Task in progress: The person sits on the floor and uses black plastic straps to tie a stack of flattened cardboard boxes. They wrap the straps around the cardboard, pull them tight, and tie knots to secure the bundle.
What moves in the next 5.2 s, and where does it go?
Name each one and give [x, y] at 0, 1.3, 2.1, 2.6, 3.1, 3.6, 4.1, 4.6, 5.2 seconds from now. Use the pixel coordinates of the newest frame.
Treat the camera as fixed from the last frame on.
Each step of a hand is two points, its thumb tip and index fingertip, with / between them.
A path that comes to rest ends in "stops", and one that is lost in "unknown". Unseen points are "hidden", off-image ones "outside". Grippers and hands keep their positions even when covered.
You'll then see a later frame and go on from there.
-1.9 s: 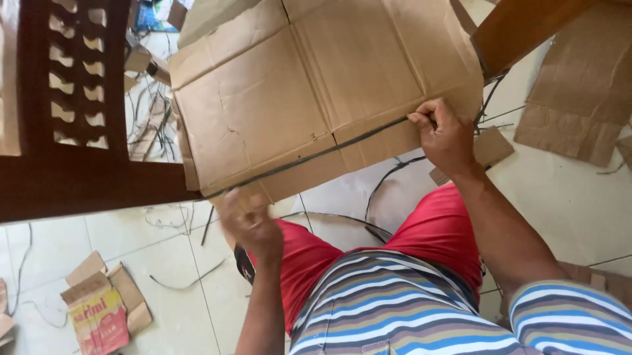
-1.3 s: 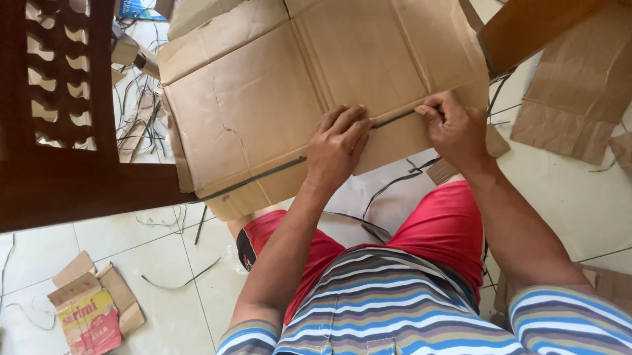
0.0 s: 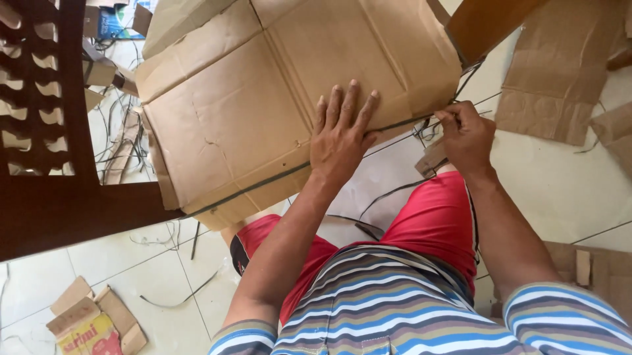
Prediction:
black plastic strap: [400, 123] [459, 80] [471, 64] [471, 64] [473, 66] [480, 55] [463, 55] outside outside
left hand: [375, 135]/[377, 93] [382, 112]/[381, 90] [376, 113]/[395, 77] [396, 110]/[395, 82] [414, 65]/[406, 58] [428, 32]/[438, 14] [434, 7]/[435, 2] [436, 4]/outside outside/[434, 18]
right hand: [441, 109]/[444, 115] [472, 73]/[474, 79] [483, 52]/[487, 59] [494, 39]/[492, 55] [517, 35]/[517, 43] outside [502, 52]/[510, 41] [459, 3]/outside outside

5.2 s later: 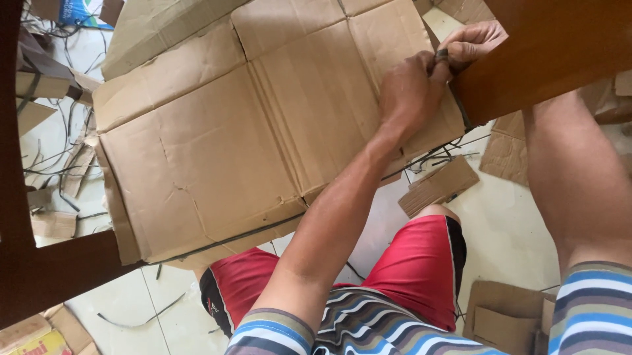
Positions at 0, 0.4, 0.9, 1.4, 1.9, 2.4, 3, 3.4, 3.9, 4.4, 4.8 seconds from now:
black plastic strap: [441, 57] [424, 57] [411, 65] [395, 83] [351, 99] [319, 79] [282, 68] [264, 57] [240, 65] [210, 60] [220, 63]
left hand: [443, 61]/[439, 79] [407, 58]/[413, 80] [400, 69]/[407, 80] [360, 90]/[366, 96] [295, 103]/[309, 123] [240, 84]/[259, 99] [183, 64]/[208, 80] [175, 62]/[196, 73] [165, 55]/[191, 72] [174, 56]/[190, 44] [175, 56]/[194, 68]
right hand: [451, 37]/[435, 25] [556, 47]/[570, 51] [419, 151]/[415, 122] [414, 145]/[413, 119] [403, 105]/[409, 65] [396, 84]/[403, 50] [358, 83]/[368, 53] [352, 61]/[355, 52] [304, 14]/[304, 26] [218, 52]/[236, 59] [237, 59]/[245, 53]

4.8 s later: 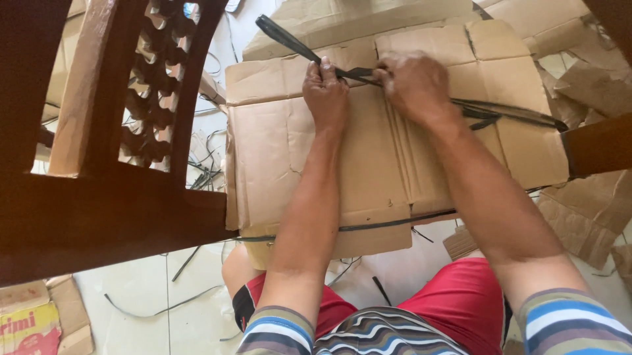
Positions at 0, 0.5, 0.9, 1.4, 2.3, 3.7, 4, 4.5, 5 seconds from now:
black plastic strap: [357, 74] [379, 77] [367, 77] [336, 65] [371, 80] [335, 58] [334, 63] [365, 77] [354, 77]
left hand: [324, 58]/[334, 73] [322, 59]/[330, 77] [324, 57]/[338, 59] [323, 58]/[335, 54] [321, 60]/[333, 72] [322, 59]/[334, 66] [321, 62]/[328, 72] [334, 69]/[332, 69] [330, 66]/[332, 69]
right hand: [375, 74]/[378, 70] [532, 67]/[525, 90] [417, 50]/[416, 67] [335, 49]/[332, 48] [484, 100]/[487, 91] [343, 65]/[346, 63] [343, 68]/[344, 65] [542, 97]/[520, 72] [505, 69]/[499, 79]

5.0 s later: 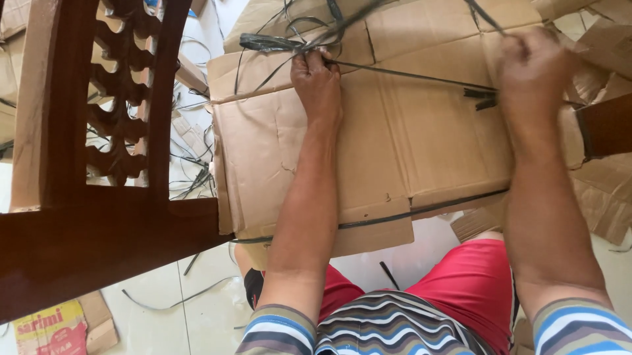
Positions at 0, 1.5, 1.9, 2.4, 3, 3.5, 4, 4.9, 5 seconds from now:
black plastic strap: [346, 63] [330, 55] [321, 46] [333, 53] [289, 62] [290, 59] [302, 39] [327, 34] [327, 32]
left hand: [319, 53]/[321, 57] [320, 55]/[326, 57] [330, 65]/[327, 57] [316, 48]/[334, 41] [319, 56]/[324, 55] [315, 53]/[323, 67] [313, 39]/[325, 55] [337, 61]/[327, 40] [336, 55]/[326, 43]
right hand: [514, 43]/[507, 55] [367, 46]/[348, 3] [348, 56]/[327, 36] [399, 22]/outside [326, 49]/[282, 56] [294, 37]/[295, 40] [317, 19]/[323, 7] [331, 34]/[317, 30] [331, 29]/[322, 26]

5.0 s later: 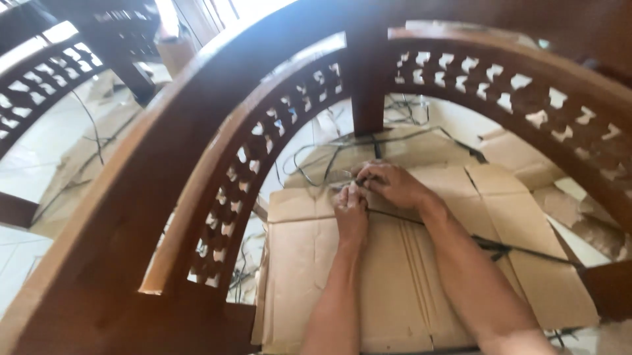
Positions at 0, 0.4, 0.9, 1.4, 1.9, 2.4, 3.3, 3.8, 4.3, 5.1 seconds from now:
black plastic strap: [359, 182] [365, 175] [373, 170] [372, 157] [369, 148] [366, 141] [356, 146] [355, 134] [360, 137] [364, 139]
left hand: [365, 196]/[358, 188] [352, 181]/[363, 192] [353, 176]/[366, 187] [347, 148]/[356, 153] [343, 127]/[351, 132] [336, 118]/[344, 122] [338, 120]/[344, 121] [337, 112]/[343, 113] [361, 128]/[359, 136] [352, 121]/[357, 129]
right hand: [363, 183]/[356, 180] [378, 160]/[380, 169] [397, 158]/[395, 163] [390, 161]/[387, 167] [391, 160]/[392, 150] [388, 164]/[388, 154] [368, 151]/[365, 161] [365, 141]/[359, 148] [365, 137]/[361, 143] [363, 146]/[364, 155]

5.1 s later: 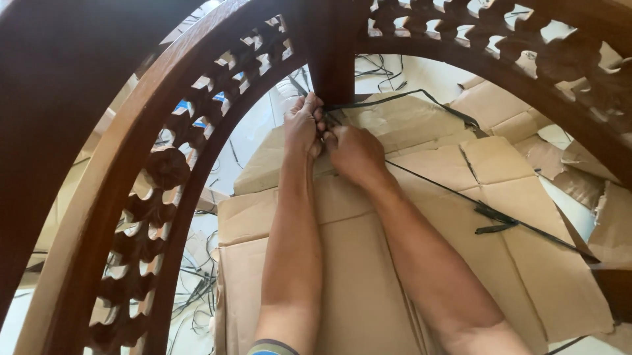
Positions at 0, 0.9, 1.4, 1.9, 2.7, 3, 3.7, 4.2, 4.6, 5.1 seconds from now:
black plastic strap: [328, 118] [327, 141] [329, 151] [335, 148] [333, 149] [335, 137] [333, 130] [333, 131] stops
left hand: [311, 92]/[318, 102] [302, 93]/[312, 107] [318, 113]/[320, 126] [325, 112]/[328, 129] [304, 105]/[309, 120] [294, 102]/[303, 109] [305, 94]/[314, 103] [311, 91]/[311, 102] stops
right hand: [327, 133]/[330, 142] [343, 111]/[335, 106] [325, 103]/[320, 105] [343, 94]/[339, 98] [382, 81]/[374, 61] [391, 83]/[387, 70] [389, 91]/[387, 78] [380, 66]/[375, 59] [371, 73]/[367, 65] [351, 66]/[345, 64]

